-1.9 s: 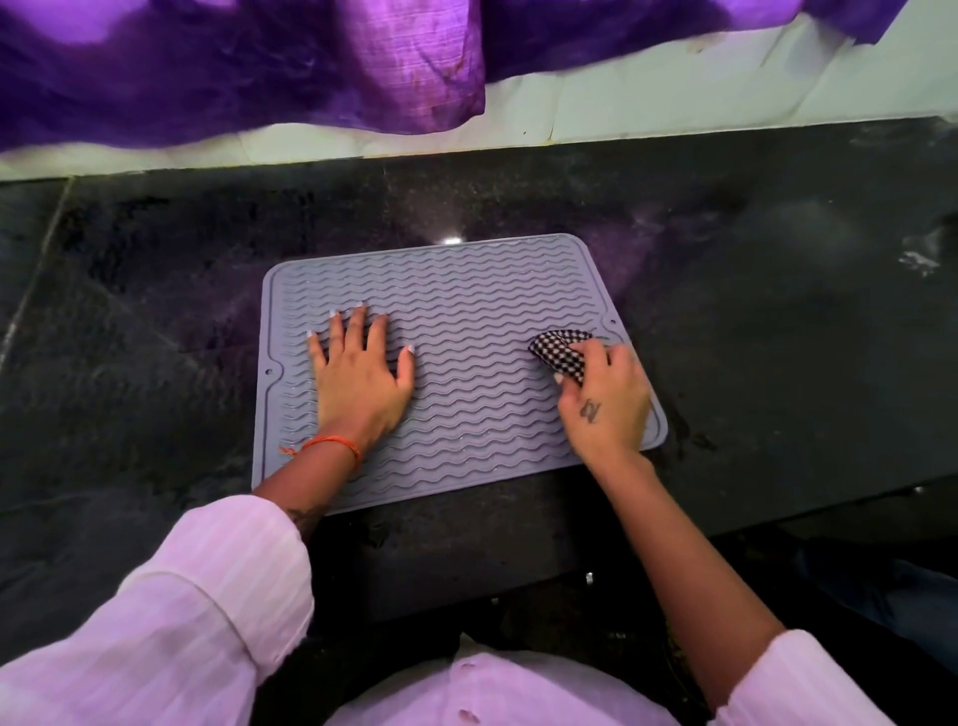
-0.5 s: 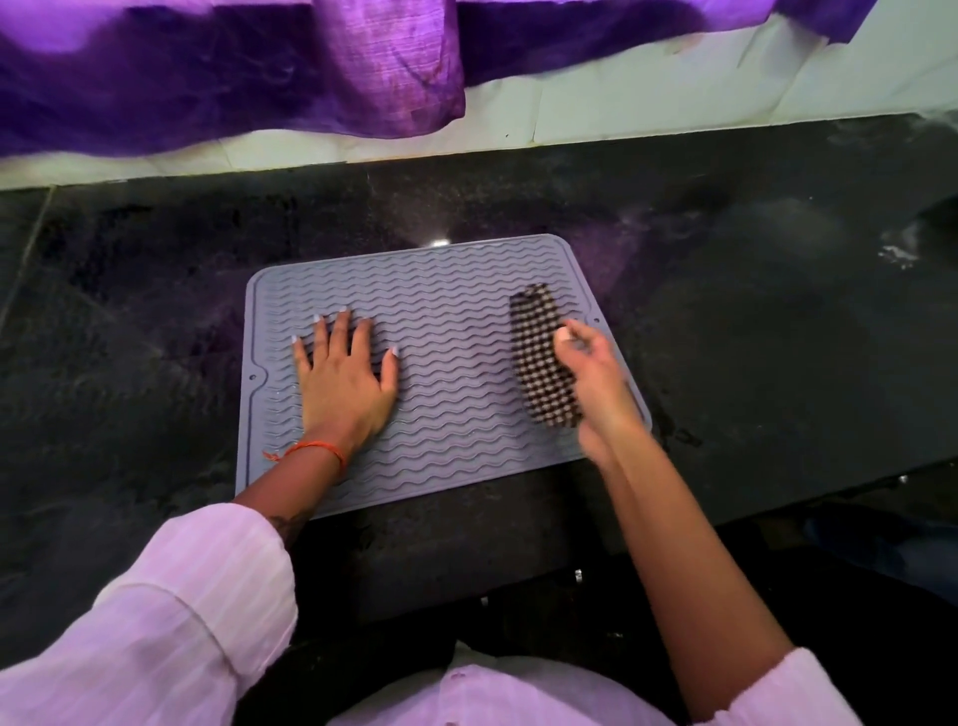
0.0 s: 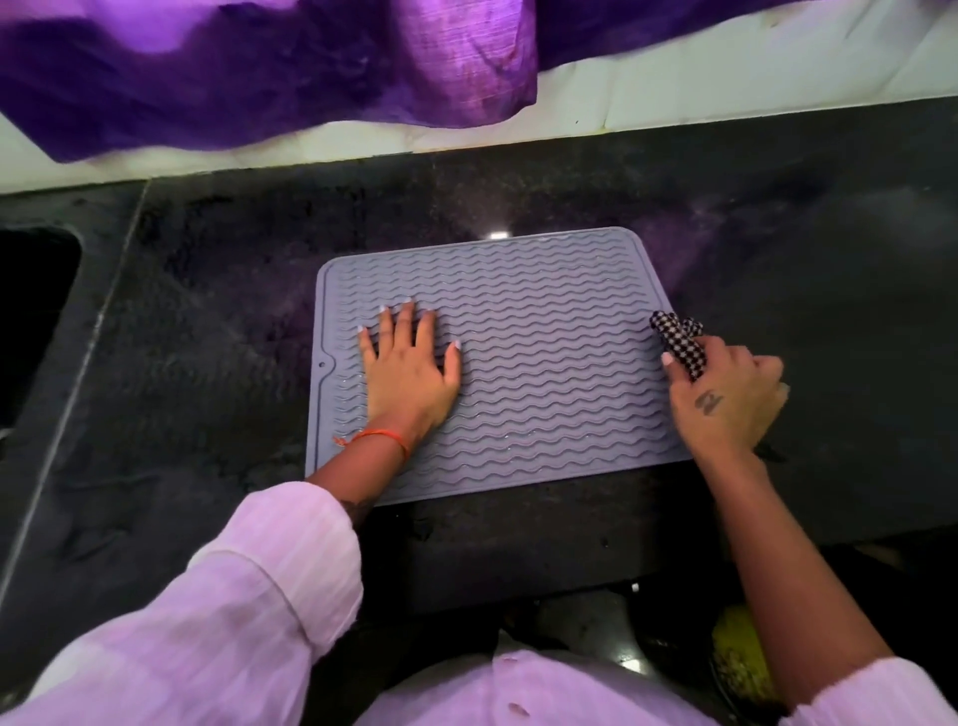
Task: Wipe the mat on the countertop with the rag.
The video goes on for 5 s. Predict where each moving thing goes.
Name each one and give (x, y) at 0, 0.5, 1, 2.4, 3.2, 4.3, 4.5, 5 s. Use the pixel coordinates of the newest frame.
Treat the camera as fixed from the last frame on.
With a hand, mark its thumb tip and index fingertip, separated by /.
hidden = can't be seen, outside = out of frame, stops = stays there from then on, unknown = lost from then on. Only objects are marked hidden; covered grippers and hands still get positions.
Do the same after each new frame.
black and white checkered rag: (681, 343) (656, 304) (641, 283) (627, 240) (607, 223) (500, 238) (486, 241) (482, 243)
left hand: (455, 342)/(427, 309) (455, 342)/(426, 306) (421, 327)/(396, 294) stops
right hand: (673, 354)/(704, 343) (655, 310)/(684, 301) (637, 288)/(663, 281) (626, 261)/(658, 250) (607, 237)/(633, 224) (498, 255)/(522, 234) (485, 255)/(509, 234) (479, 259)/(502, 239)

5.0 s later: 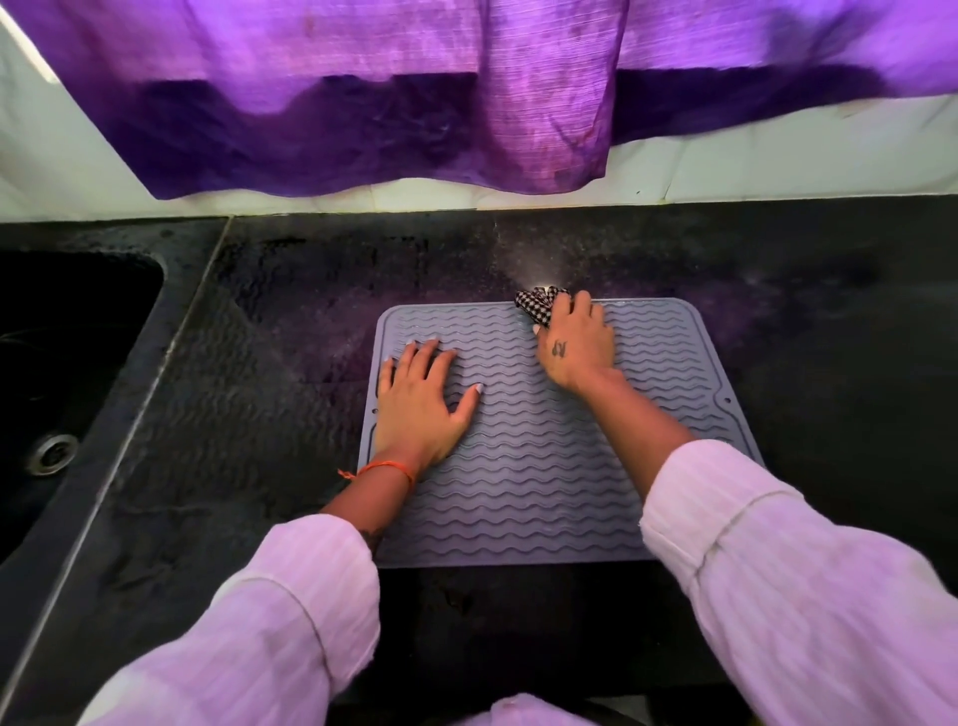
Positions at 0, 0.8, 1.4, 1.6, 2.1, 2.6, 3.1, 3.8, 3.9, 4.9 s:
black and white checkered rag: (540, 304) (573, 319) (450, 312) (429, 314) (340, 340) (686, 318) (666, 324) (371, 331) (369, 334) (559, 392)
left hand: (477, 383)/(452, 349) (421, 408)/(393, 374) (420, 411)/(392, 377) (409, 415)/(380, 375) (378, 437)/(370, 401) (376, 438)/(325, 383) (378, 438)/(321, 382) (378, 440)/(316, 382) stops
right hand: (537, 320)/(560, 301) (566, 342)/(595, 326) (440, 338)/(469, 312) (421, 341)/(443, 312) (337, 365)/(357, 334) (677, 334)/(704, 317) (650, 343)/(678, 332) (361, 353)/(384, 329) (360, 348)/(374, 333) (539, 413)/(574, 374)

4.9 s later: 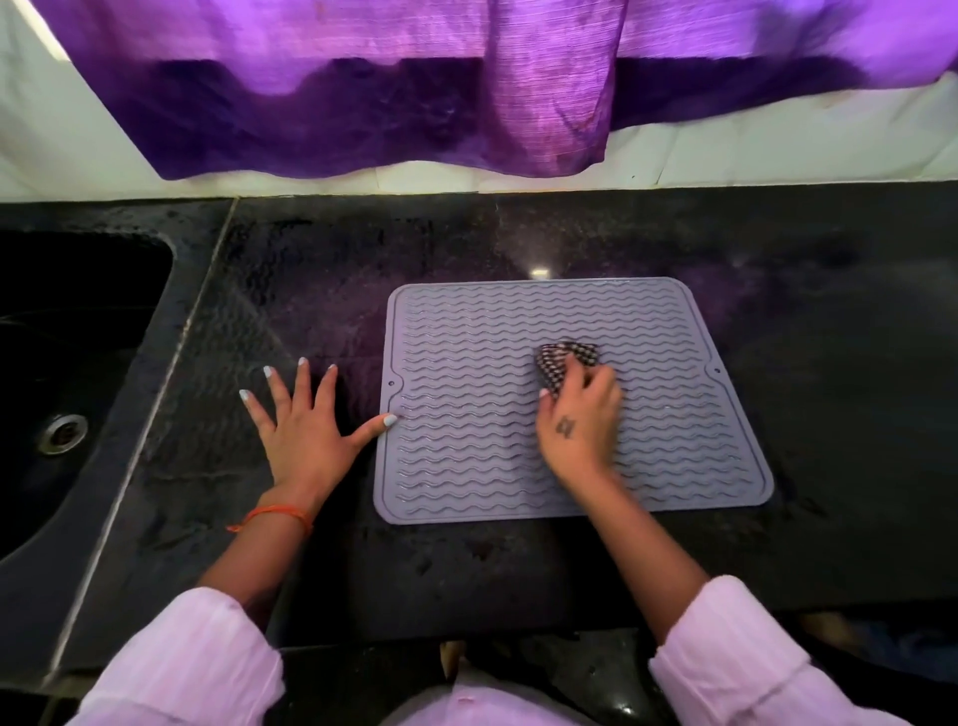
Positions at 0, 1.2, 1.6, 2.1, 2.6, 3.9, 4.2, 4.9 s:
black and white checkered rag: (564, 364) (728, 419) (540, 431) (370, 451) (569, 386) (402, 298) (400, 314) (390, 365)
left hand: (395, 414)/(329, 363) (396, 401)/(341, 355) (395, 401)/(334, 358) (338, 371)/(302, 358) (394, 393)/(359, 360) (396, 394)/(382, 359) (398, 396)/(380, 358) (341, 383)/(338, 371)
right hand: (547, 383)/(578, 346) (722, 457)/(741, 420) (525, 467)/(547, 428) (350, 475)/(369, 434) (570, 366)/(544, 373) (436, 319)/(383, 287) (439, 336)/(380, 307) (426, 369)/(362, 344)

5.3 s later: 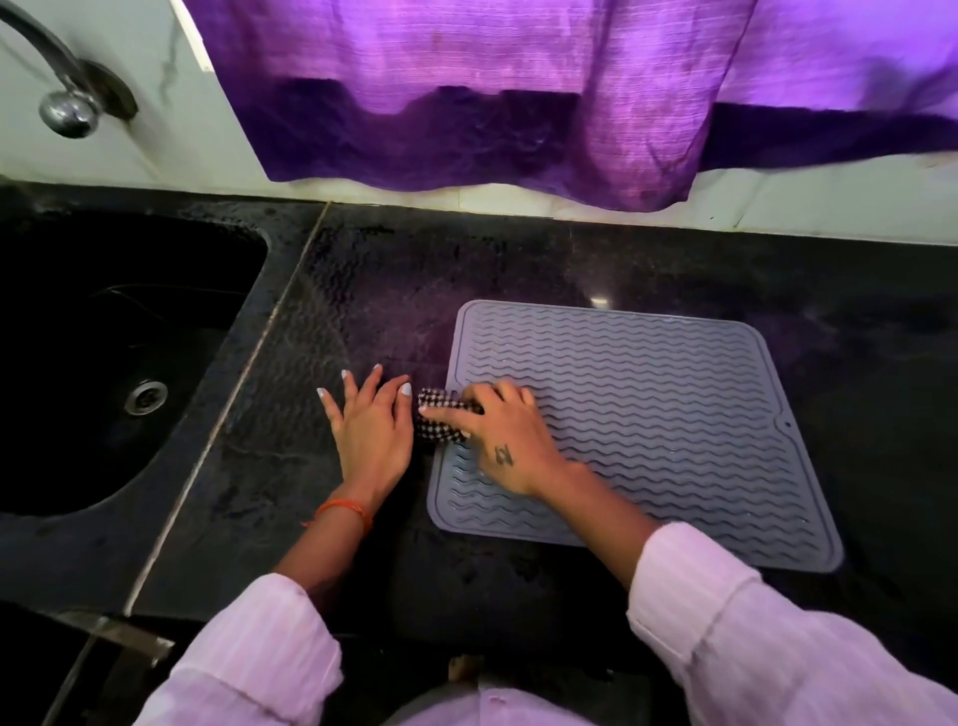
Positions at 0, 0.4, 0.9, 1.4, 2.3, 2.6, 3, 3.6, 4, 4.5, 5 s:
black and white checkered rag: (443, 416) (436, 495) (463, 543) (521, 535) (518, 429) (524, 398) (517, 361) (522, 315) (572, 299) (581, 360) (583, 438)
left hand: (403, 384)/(401, 371) (395, 383)/(391, 372) (405, 389)/(401, 377) (424, 401)/(416, 378) (465, 375)/(440, 345) (465, 371)/(434, 337) (468, 368)/(442, 336) (470, 370)/(460, 344) (471, 371)/(461, 339) stops
right hand: (474, 430)/(421, 396) (480, 515)/(413, 486) (511, 562)/(444, 532) (568, 550)/(507, 513) (553, 438)/(509, 409) (556, 410)/(518, 373) (547, 372)/(511, 339) (555, 313)/(513, 292) (603, 311)/(573, 279) (610, 388)/(578, 349) (623, 466)/(584, 420)

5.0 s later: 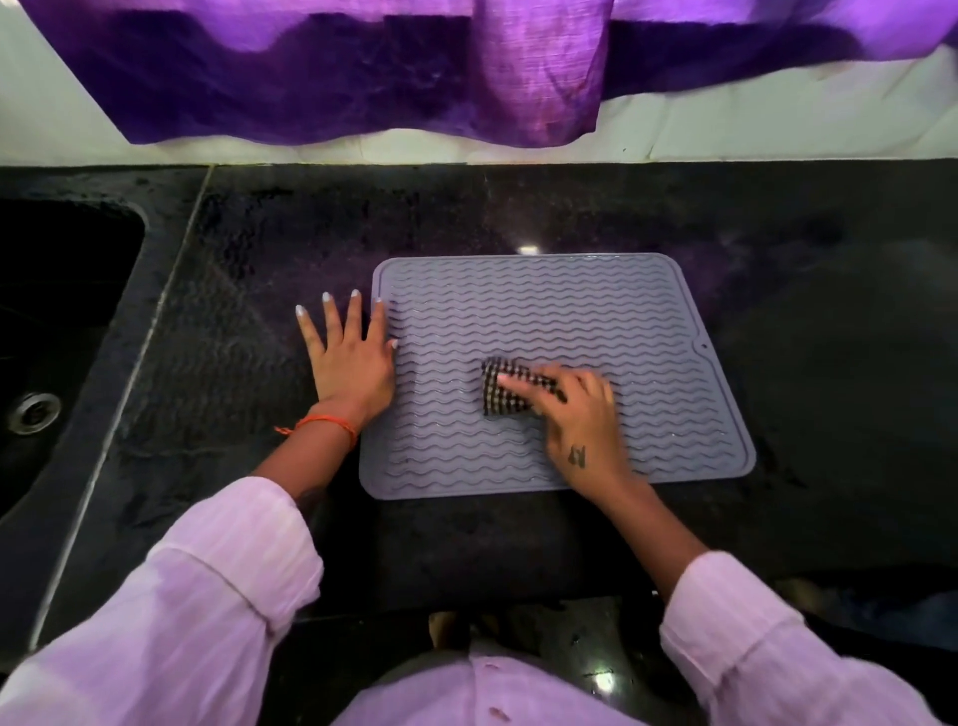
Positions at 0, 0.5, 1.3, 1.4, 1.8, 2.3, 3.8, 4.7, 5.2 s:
black and white checkered rag: (513, 386) (518, 425) (575, 433) (572, 427) (572, 358) (563, 319) (603, 268) (619, 332) (643, 393)
left hand: (393, 334)/(375, 294) (488, 338)/(466, 302) (497, 350)/(474, 312) stops
right hand: (555, 408)/(512, 368) (559, 443)/(514, 404) (624, 459)/(583, 404) (625, 444)/(585, 392) (625, 377)/(583, 330) (604, 333)/(565, 296) (617, 291)/(630, 262) (629, 356)/(639, 313) (645, 429)/(653, 385)

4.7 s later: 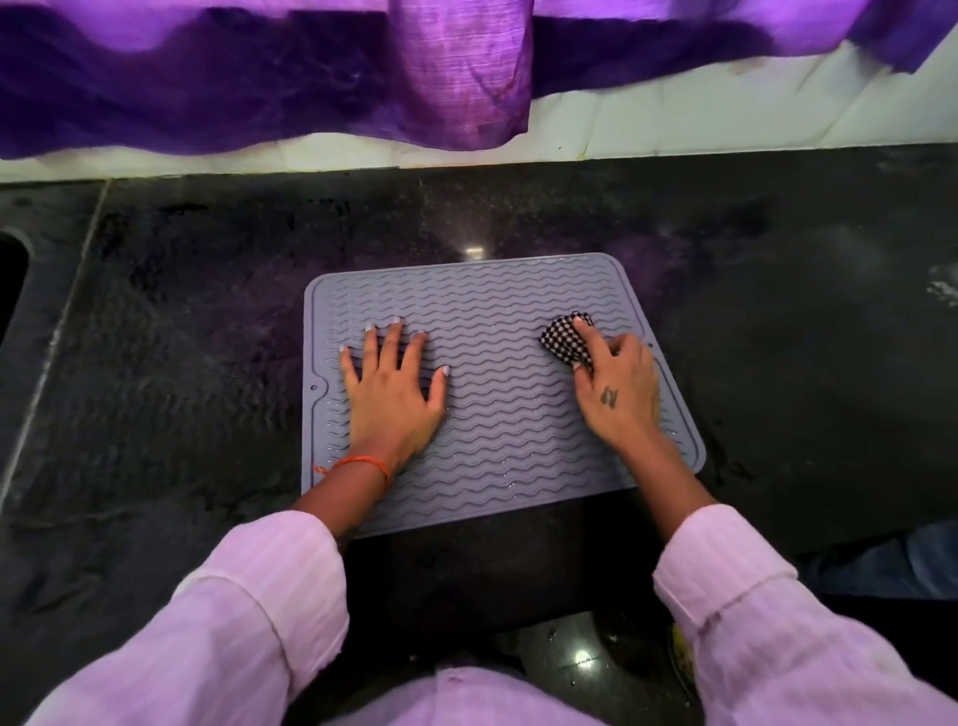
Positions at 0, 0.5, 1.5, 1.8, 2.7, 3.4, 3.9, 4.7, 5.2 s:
black and white checkered rag: (567, 338) (594, 401) (617, 374) (613, 351) (587, 292) (595, 262) (570, 258) (517, 255) (470, 261)
left hand: (444, 367)/(419, 328) (443, 367)/(418, 330) (444, 368)/(417, 331) (444, 367)/(417, 331) (445, 366)/(418, 331) (444, 365)/(419, 330) (444, 365)/(419, 329) (444, 366)/(419, 328) (348, 366)/(331, 338)
right hand: (579, 362)/(586, 318) (599, 438)/(604, 390) (647, 396)/(631, 356) (644, 374)/(627, 340) (614, 315)/(604, 270) (615, 286)/(611, 248) (587, 277)/(591, 241) (518, 273)/(533, 236) (460, 285)/(482, 244)

